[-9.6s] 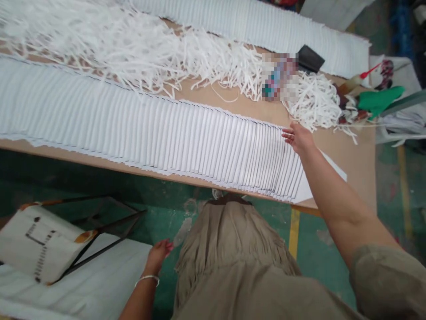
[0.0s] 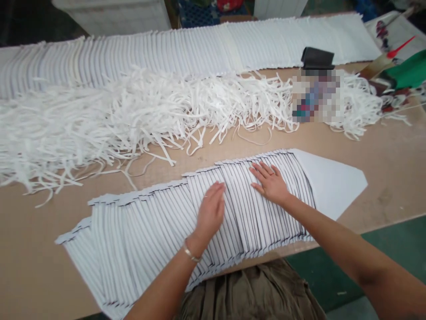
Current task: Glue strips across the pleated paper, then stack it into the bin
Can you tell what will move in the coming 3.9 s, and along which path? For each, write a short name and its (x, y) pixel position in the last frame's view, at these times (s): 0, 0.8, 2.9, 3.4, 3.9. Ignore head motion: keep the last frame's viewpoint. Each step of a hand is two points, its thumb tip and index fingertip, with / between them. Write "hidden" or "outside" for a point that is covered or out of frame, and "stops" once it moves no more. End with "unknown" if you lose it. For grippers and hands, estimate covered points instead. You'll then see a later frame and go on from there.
row of overlapping white pleated paper pieces: (203, 220) (223, 213) (241, 201) (230, 219) (218, 225)
left hand: (237, 196)/(240, 185) (255, 189)/(252, 176) unknown
right hand: (253, 185)/(251, 169) (254, 170)/(247, 164) (320, 179)/(324, 166) (277, 192)/(281, 172) (263, 181)/(258, 166)

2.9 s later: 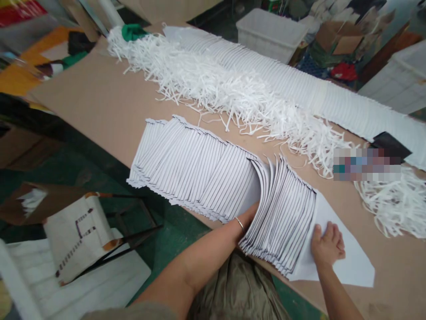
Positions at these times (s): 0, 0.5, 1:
row of overlapping white pleated paper pieces: (241, 194) (230, 189) (224, 179)
right hand: (319, 228)/(331, 222) (277, 200)/(290, 190) (273, 182)/(277, 172)

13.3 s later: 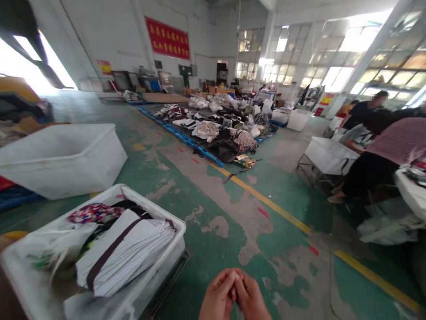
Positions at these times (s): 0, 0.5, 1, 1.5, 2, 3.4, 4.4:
left hand: (233, 273)/(238, 278) (201, 173)/(204, 183) (170, 143)/(173, 147) (140, 118)/(142, 119) (106, 112)/(109, 113) (64, 140)/(69, 142) (57, 179)/(59, 180)
right hand: (230, 276)/(225, 291) (202, 186)/(204, 193) (171, 148)/(174, 156) (141, 123)/(144, 127) (108, 116)/(113, 120) (85, 139)/(88, 139) (70, 165)/(74, 165)

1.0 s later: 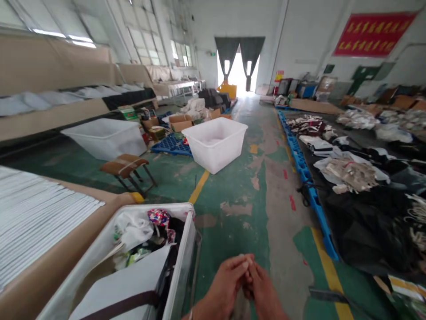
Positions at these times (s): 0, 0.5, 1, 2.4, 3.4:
left hand: (251, 261)/(255, 260) (251, 149)/(253, 150) (235, 121)/(236, 123) (214, 129)/(215, 131) (201, 151)/(201, 152)
right hand: (249, 258)/(244, 273) (249, 154)/(249, 160) (234, 126)/(235, 131) (225, 131)/(226, 131) (212, 144)/(213, 145)

